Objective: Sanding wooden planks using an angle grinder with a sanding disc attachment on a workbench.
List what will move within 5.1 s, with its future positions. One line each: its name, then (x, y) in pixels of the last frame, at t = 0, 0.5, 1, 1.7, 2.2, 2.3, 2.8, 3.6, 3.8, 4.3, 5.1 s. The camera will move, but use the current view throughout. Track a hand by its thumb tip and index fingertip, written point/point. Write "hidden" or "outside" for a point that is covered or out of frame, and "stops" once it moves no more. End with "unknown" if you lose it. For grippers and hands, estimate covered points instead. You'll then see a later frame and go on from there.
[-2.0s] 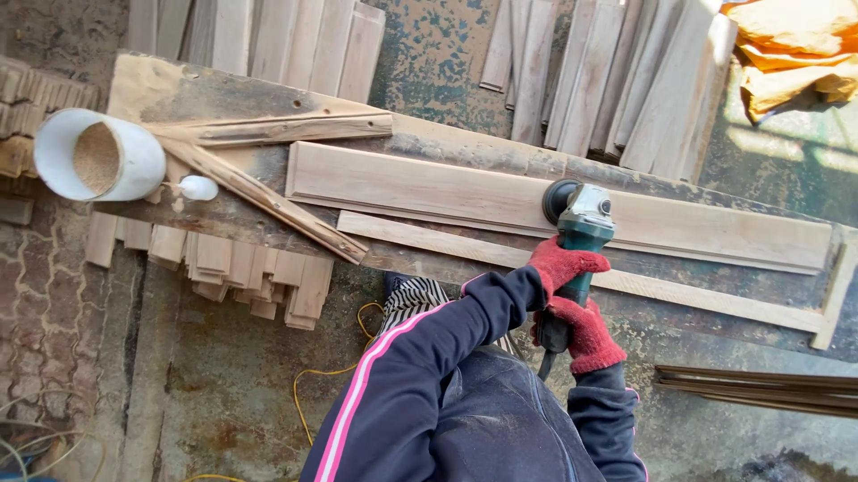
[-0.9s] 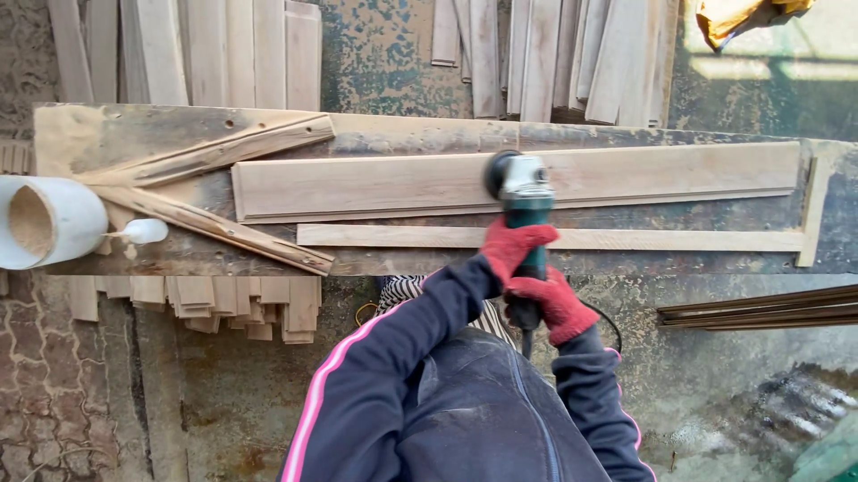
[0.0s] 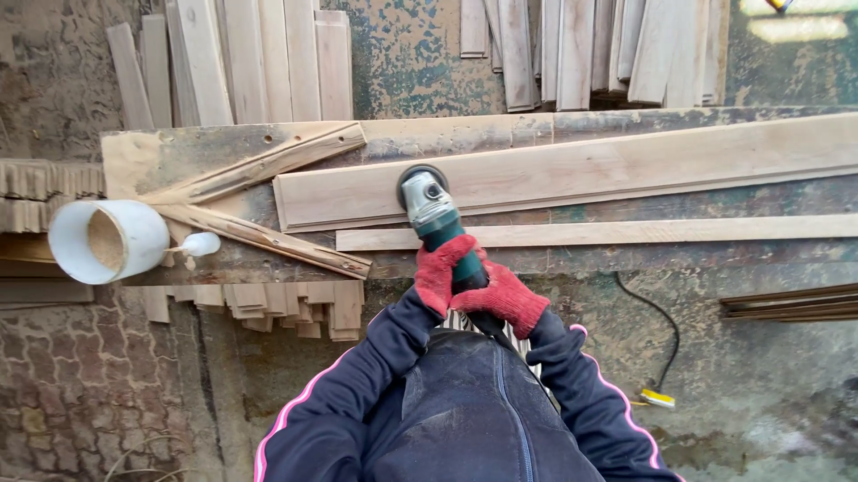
teal angle grinder with sanding disc: (445, 238) (584, 217) (595, 210) (615, 229) (546, 235) (579, 234) (506, 210) (665, 214) (606, 215) (456, 236) (622, 245)
left hand: (480, 238)/(464, 231) (607, 221)/(587, 209) (613, 211)/(593, 202) (640, 235)/(614, 220) (579, 242)/(558, 231) (608, 241)/(587, 225) (534, 205)/(516, 202) (684, 220)/(653, 202) (626, 217)/(598, 202) (484, 221)/(467, 219) (660, 260)/(624, 239)
right hand: (445, 309)/(457, 282) (570, 280)/(576, 268) (597, 277)/(601, 260) (594, 294)/(598, 279) (543, 306)/(550, 283) (563, 303)/(568, 285) (511, 271)/(517, 256) (643, 273)/(641, 264) (594, 281)/(595, 267) (471, 299)/(481, 277) (595, 306)/(595, 298)

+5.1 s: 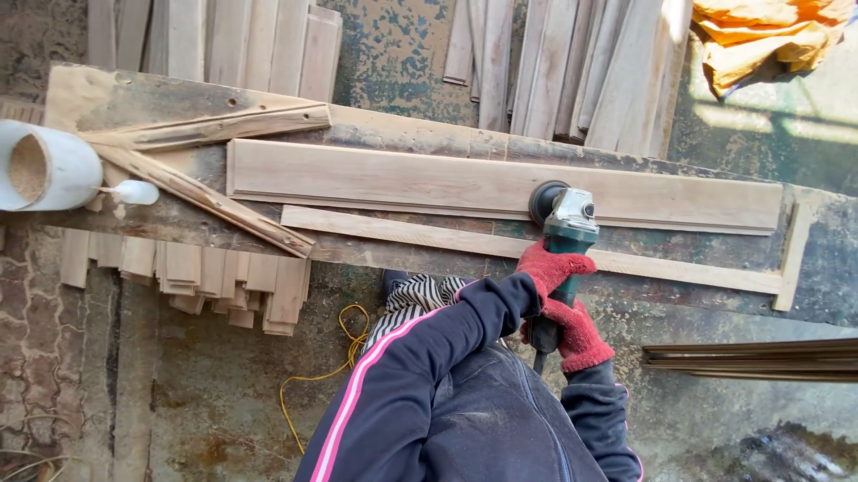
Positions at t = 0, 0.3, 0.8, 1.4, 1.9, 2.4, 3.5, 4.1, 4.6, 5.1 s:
teal angle grinder with sanding disc: (564, 252) (508, 236) (362, 220) (511, 232) (382, 201) (403, 197) (491, 231) (442, 216) (326, 203) (489, 234)
left hand: (597, 269)/(568, 250) (541, 245)/(518, 229) (389, 205)/(378, 205) (538, 242)/(521, 228) (419, 198)/(404, 193) (430, 195)/(422, 193) (512, 237)/(504, 229) (466, 213)/(453, 204) (349, 188)/(341, 192) (510, 236)/(491, 222)
right hand: (532, 306)/(534, 300) (485, 298)/(489, 288) (363, 272)/(376, 256) (485, 276)/(488, 278) (376, 249)/(391, 244) (394, 251)/(407, 246) (480, 281)/(487, 278) (421, 270)/(435, 266) (324, 250)/(341, 240) (459, 280)/(469, 280)

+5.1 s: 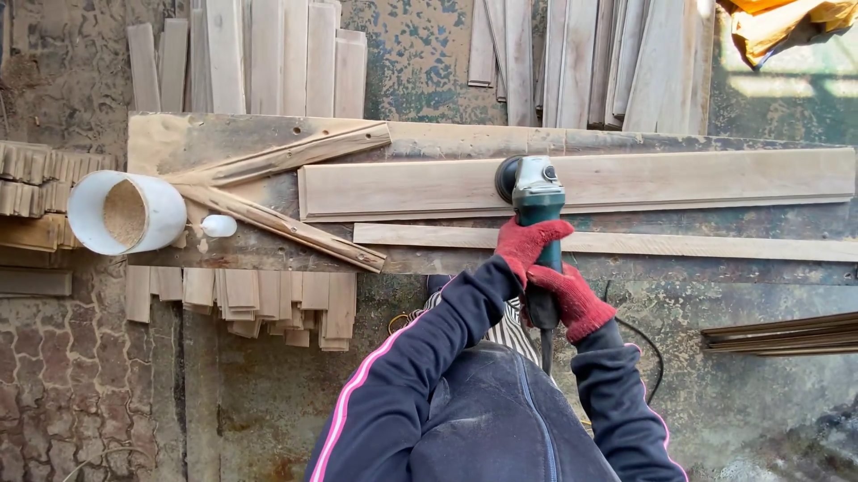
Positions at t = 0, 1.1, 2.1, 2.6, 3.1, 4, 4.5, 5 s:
teal angle grinder with sanding disc: (539, 226) (644, 229) (846, 363) outside (839, 306) (834, 329) (845, 344) (819, 299)
long wide wooden plank: (576, 185) (576, 185) (563, 169) (528, 131) (483, 81) (507, 208) (529, 194) (548, 202)
left hand: (560, 226)/(537, 215) (675, 244)/(650, 225) (605, 184)/(585, 154) unknown
right hand: (517, 275)/(526, 274) (618, 277)/(621, 267) (825, 369)/(809, 342) (838, 320)/(820, 290) (821, 318)/(800, 292) (823, 338)/(798, 313) (834, 356)/(809, 333) (805, 318)/(782, 293)

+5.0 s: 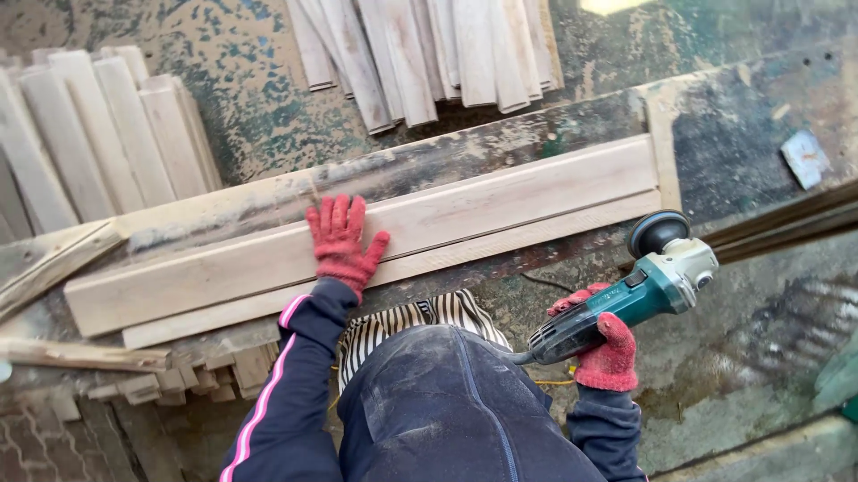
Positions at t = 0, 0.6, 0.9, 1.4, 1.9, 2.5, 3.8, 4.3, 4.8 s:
teal angle grinder with sanding disc: (627, 297) (410, 328) (303, 368) (257, 336) (276, 319) (216, 326) (217, 325) (165, 319) (214, 320)
long wide wooden plank: (369, 236) (296, 271) stops
left hand: (387, 236)/(359, 199) (145, 312)/(107, 316) (124, 329)/(79, 321) (272, 351)/(283, 318) (299, 337)/(313, 304) (245, 345)/(256, 315) (264, 337)/(272, 305) (197, 320)/(204, 300) (235, 316)/(252, 308)
right hand: (608, 324)/(600, 292) (390, 355)/(395, 312) (289, 395)/(300, 353) (252, 406)/(264, 368) (258, 397)/(275, 370) (203, 404)/(219, 377) (197, 409)/(210, 381) (162, 382)/(178, 354) (199, 394)/(214, 370)

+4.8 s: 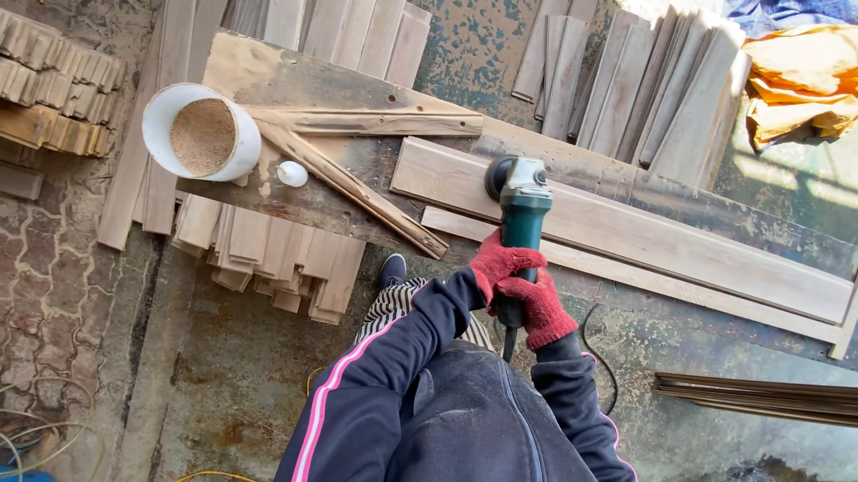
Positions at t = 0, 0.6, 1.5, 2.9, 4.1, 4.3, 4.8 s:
teal angle grinder with sanding disc: (520, 229) (433, 214) (559, 249) (432, 211) (506, 223) (525, 232) (453, 208)
left hand: (526, 236)/(527, 237) (457, 225)/(441, 216) (572, 272)/(556, 251) (450, 218)/(446, 216) (529, 244)/(514, 228) (543, 252)/(529, 233) (478, 222)/(466, 209)
right hand: (488, 289)/(500, 274) (431, 282)/(439, 253) (519, 301)/(533, 288) (426, 277)/(438, 253) (476, 282)/(490, 269) (486, 288)/(502, 276) (436, 271)/(451, 251)

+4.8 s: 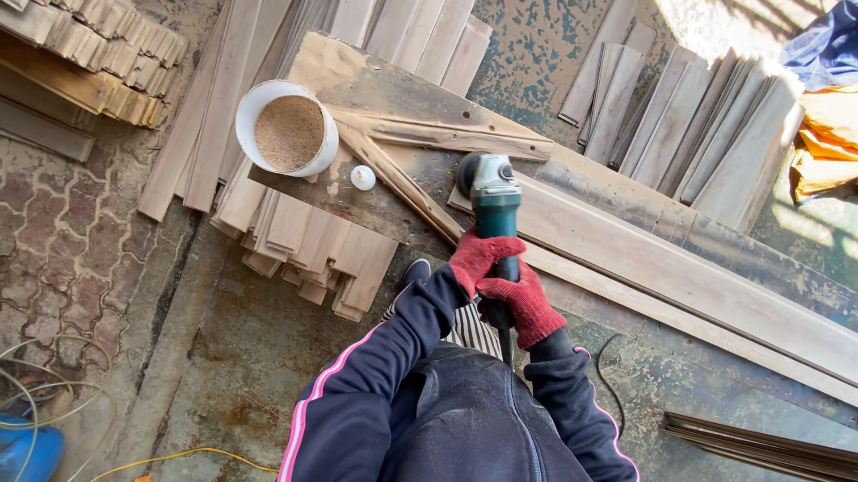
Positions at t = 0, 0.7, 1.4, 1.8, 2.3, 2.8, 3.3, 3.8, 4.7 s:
teal angle grinder with sanding disc: (496, 228) (591, 275) (514, 247) (572, 279) (510, 242) (574, 273) (607, 300) (498, 232) (508, 235)
left hand: (518, 245)/(504, 230) (599, 302)/(586, 278) (535, 262)/(521, 248) (586, 293)/(570, 269) (526, 246)/(514, 235) (590, 287)/(580, 270) (625, 319)/(605, 292) (521, 235)/(502, 221) (528, 241)/(512, 228)
right hand: (476, 290)/(490, 271) (546, 321)/(560, 311) (495, 308)/(510, 292) (526, 326)/(542, 317) (488, 297)/(501, 285) (539, 322)/(550, 312) (566, 347)/(578, 334) (479, 293)/(491, 279) (486, 298)/(499, 286)

